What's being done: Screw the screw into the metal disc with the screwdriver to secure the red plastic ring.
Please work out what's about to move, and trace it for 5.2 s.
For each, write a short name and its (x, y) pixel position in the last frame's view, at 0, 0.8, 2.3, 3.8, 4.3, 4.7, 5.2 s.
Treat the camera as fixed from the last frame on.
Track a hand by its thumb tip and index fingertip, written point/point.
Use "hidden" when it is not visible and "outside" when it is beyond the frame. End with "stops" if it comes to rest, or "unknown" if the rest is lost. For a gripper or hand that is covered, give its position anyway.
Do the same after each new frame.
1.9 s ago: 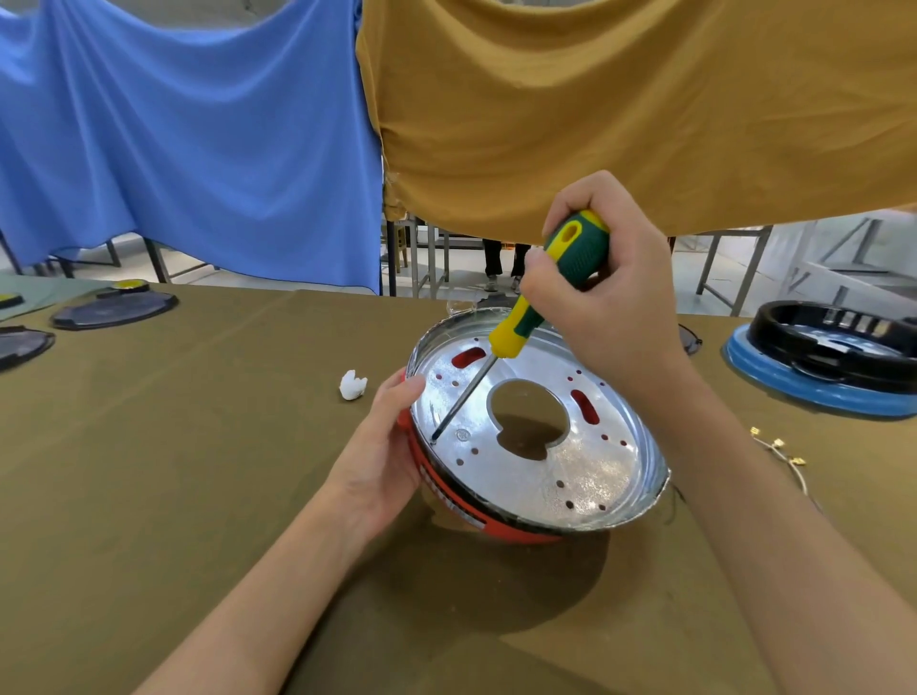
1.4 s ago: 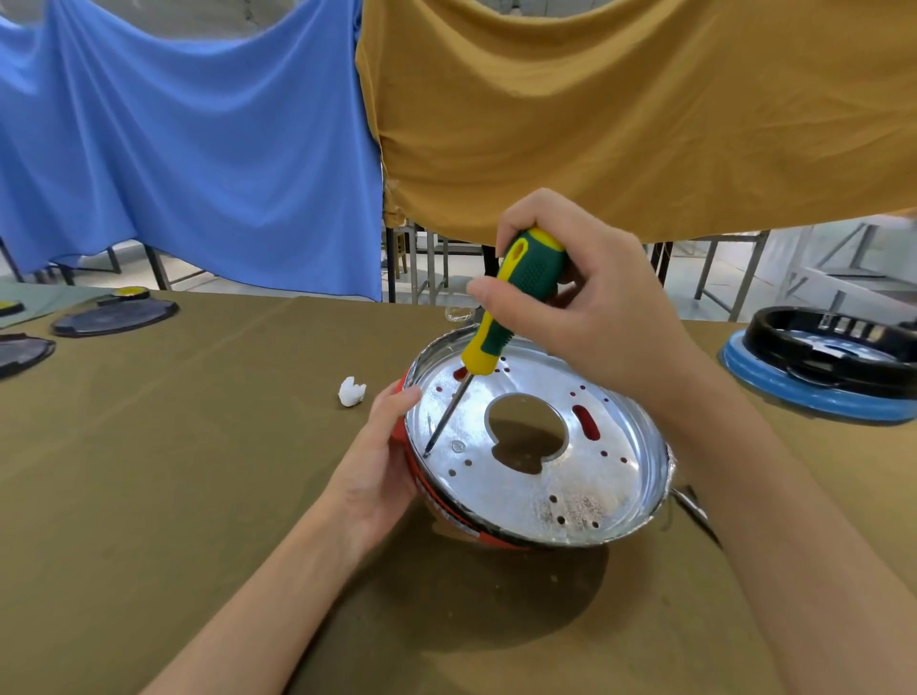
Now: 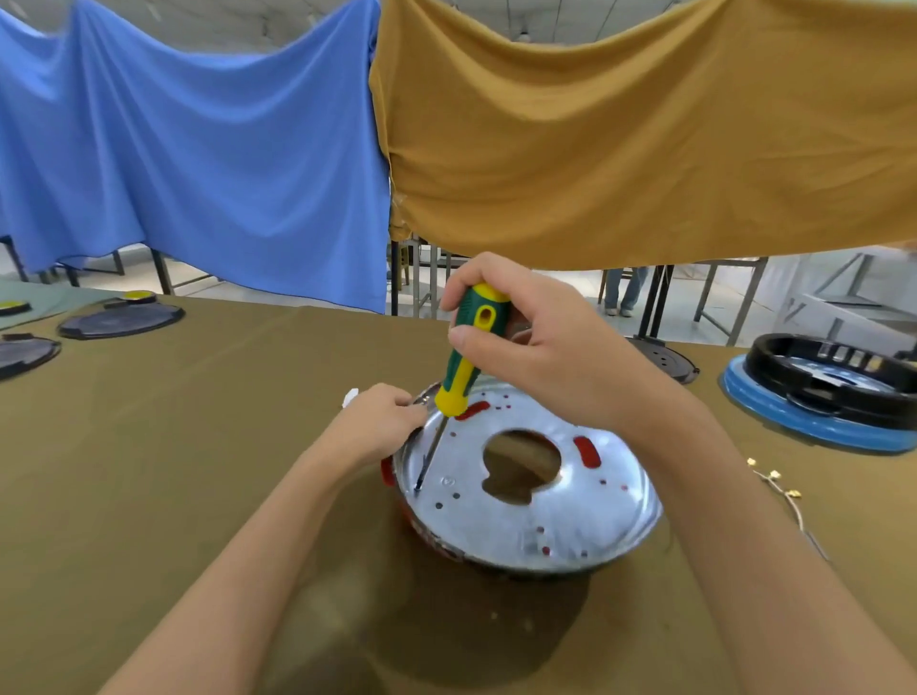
metal disc with red plastic ring: (524, 470) (510, 471) (516, 477) (512, 475) (506, 467) (512, 472) (511, 472)
left hand: (425, 409)/(401, 424) (387, 428)/(387, 429) (422, 433)/(475, 447) (408, 440)/(412, 435) (386, 432)/(391, 430) (403, 438)/(410, 431) (402, 436)/(407, 430)
right hand: (452, 327)/(447, 316) (448, 309)/(446, 293) (453, 316)/(450, 295) (450, 317)/(456, 295) (447, 314)/(451, 293) (457, 318)/(442, 281) (453, 311)/(453, 273)

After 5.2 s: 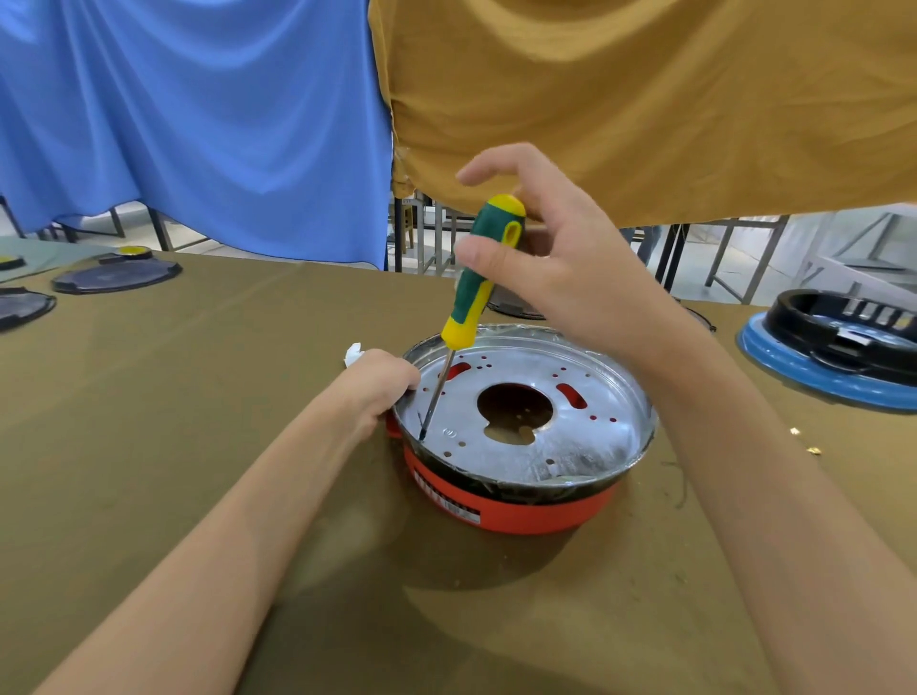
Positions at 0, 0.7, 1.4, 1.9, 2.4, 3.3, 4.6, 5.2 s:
metal disc with red plastic ring: (519, 427) (529, 429) (542, 452) stops
left hand: (406, 390)/(411, 384) (425, 397)/(432, 392) (443, 413)/(453, 405) stops
right hand: (460, 242)/(460, 201) (472, 214)/(449, 162) (429, 226)/(467, 227) (433, 226)/(469, 221) (434, 232)/(478, 237) (456, 237)/(447, 218) (419, 237)/(463, 242) (420, 233)/(446, 235)

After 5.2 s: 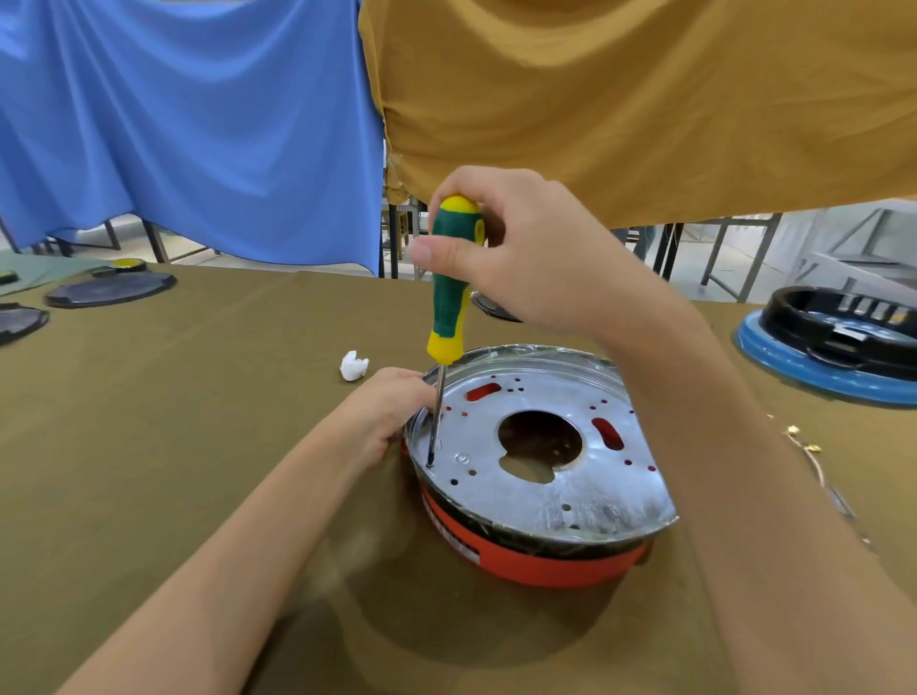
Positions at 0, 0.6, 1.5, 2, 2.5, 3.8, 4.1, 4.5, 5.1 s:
green and yellow screwdriver: (447, 327) (448, 326) (438, 277) (774, 330) (842, 538) (767, 593) stops
metal disc with red plastic ring: (539, 459) (539, 458) (536, 458) (536, 455) (520, 419) (544, 383) (550, 378) stops
left hand: (439, 418)/(444, 413) (436, 421)/(448, 424) (430, 418)/(451, 416) (430, 419)/(443, 409) (397, 415)/(403, 404) (446, 433)/(422, 318) (445, 430)/(416, 319) (441, 437)/(425, 326) (436, 429)/(427, 329)
right hand: (410, 240)/(437, 242) (411, 246)/(440, 247) (410, 185)/(438, 167) (783, 312)/(804, 318) (757, 510)/(746, 477) (665, 442)/(695, 372) (673, 439)/(703, 372) (666, 452)/(696, 372) (666, 447)/(697, 366)

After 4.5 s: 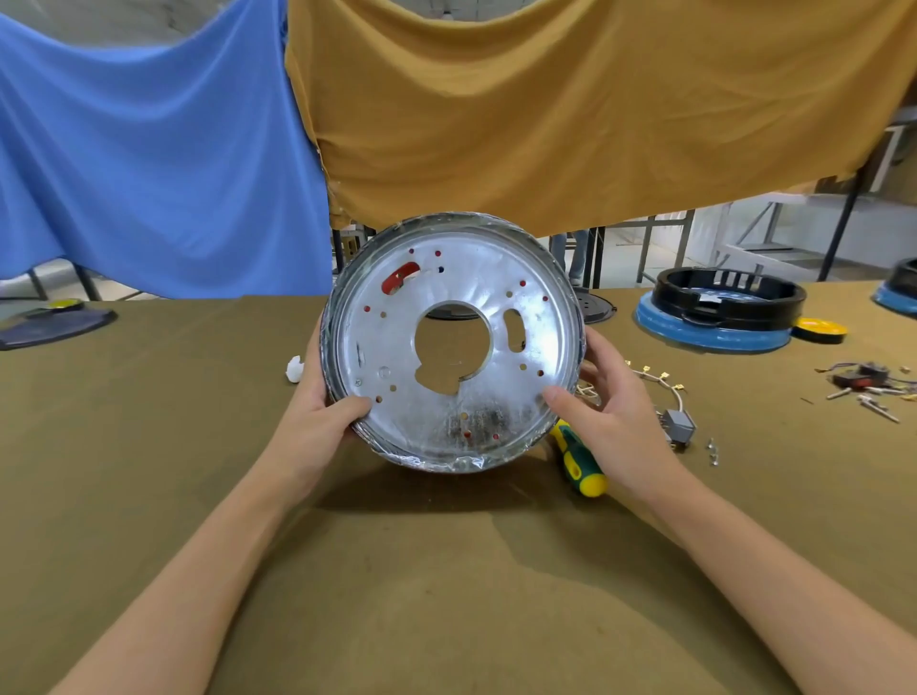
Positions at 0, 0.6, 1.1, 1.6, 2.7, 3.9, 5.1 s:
metal disc with red plastic ring: (451, 344) (450, 344) (448, 345) (468, 387) (460, 394) (461, 396) (490, 332)
small silver screw: (711, 444) (711, 444) (711, 444) (711, 444) (711, 444) hidden (478, 434)
left hand: (371, 406)/(348, 315) (366, 400)/(350, 318) (355, 417)/(352, 325) (436, 436)/(425, 374) (427, 436)/(422, 432) (439, 444)/(429, 418) (398, 390)/(413, 415)
right hand: (544, 390)/(558, 326) (542, 385)/(559, 321) (537, 392)/(562, 323) (539, 376)/(561, 349) (544, 420)/(564, 380) (691, 401)/(694, 405) (485, 433)/(476, 434)

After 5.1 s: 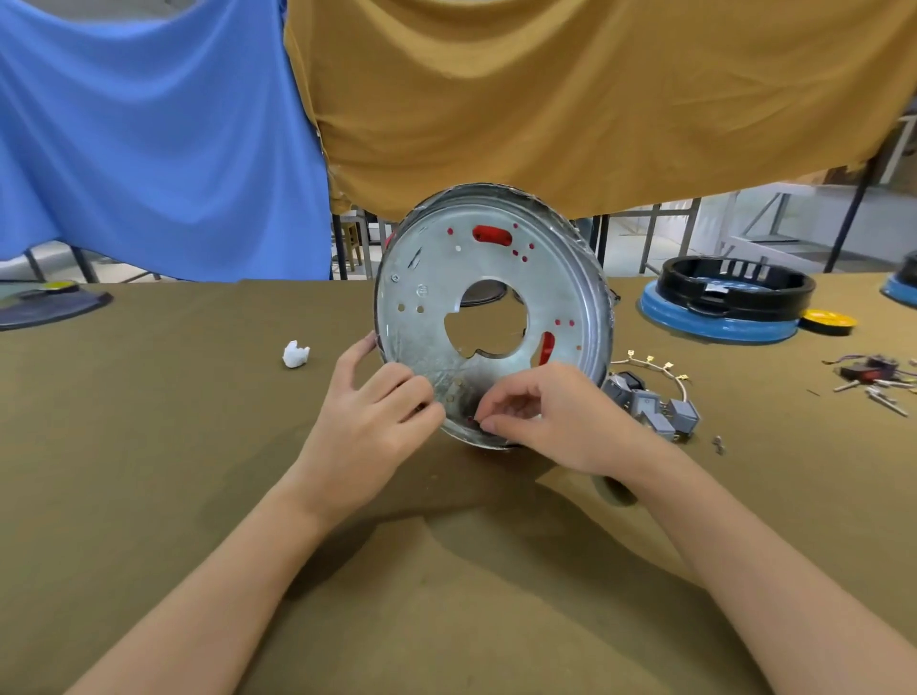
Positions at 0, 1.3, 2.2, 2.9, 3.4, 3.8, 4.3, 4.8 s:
metal disc with red plastic ring: (491, 317) (473, 348) (446, 343) (449, 345) (453, 341) (455, 343) (458, 342) (466, 346)
left hand: (395, 376)/(411, 402) (424, 406)/(425, 407) (451, 398)/(463, 380) (452, 405)/(462, 379) (447, 402)/(461, 383) (447, 401)/(461, 382) (445, 400)/(461, 383) (446, 406)/(460, 391)
right hand: (485, 421)/(476, 421) (472, 407)/(489, 429) (477, 368)/(479, 378) (483, 365)/(481, 373) (480, 372)/(473, 372) (481, 372)/(474, 374) (480, 378)/(478, 380) (469, 392)/(474, 403)

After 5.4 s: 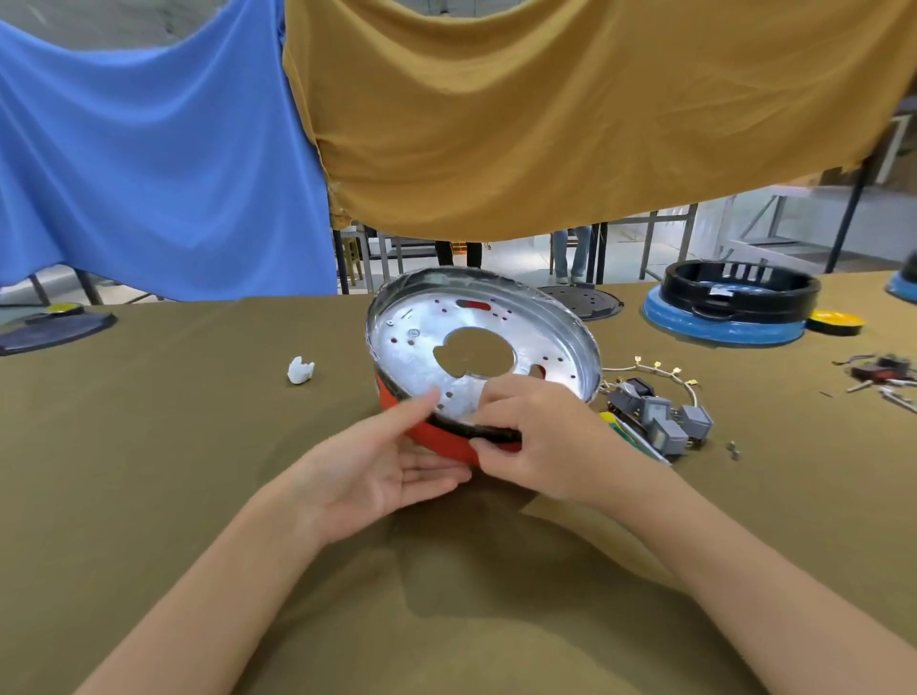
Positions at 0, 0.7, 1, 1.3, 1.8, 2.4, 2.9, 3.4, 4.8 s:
green and yellow screwdriver: (616, 427) (616, 427) (616, 427) (616, 427) (616, 427) (616, 427) (616, 427) (616, 427) (547, 370)
metal disc with red plastic ring: (480, 361) (465, 336) (465, 328) (466, 328) (497, 336) (501, 344) (501, 338) (507, 338) (400, 313)
small silver screw: hidden hidden hidden (436, 430) hidden hidden (453, 442) hidden (396, 408)
left hand: (451, 402)/(470, 422) (424, 416)/(430, 398) (418, 412)/(425, 395) (418, 411)/(419, 390) (446, 408)/(434, 385) (445, 419)/(433, 395) (448, 417)/(436, 391) (452, 417)/(438, 392) (371, 383)/(349, 371)
right hand: (474, 439)/(479, 441) (454, 462)/(449, 449) (456, 465)/(439, 432) (457, 436)/(452, 428) (449, 431)/(460, 436) (443, 443)/(469, 443) (459, 437)/(474, 439) (454, 440)/(481, 445) (559, 379)/(551, 358)

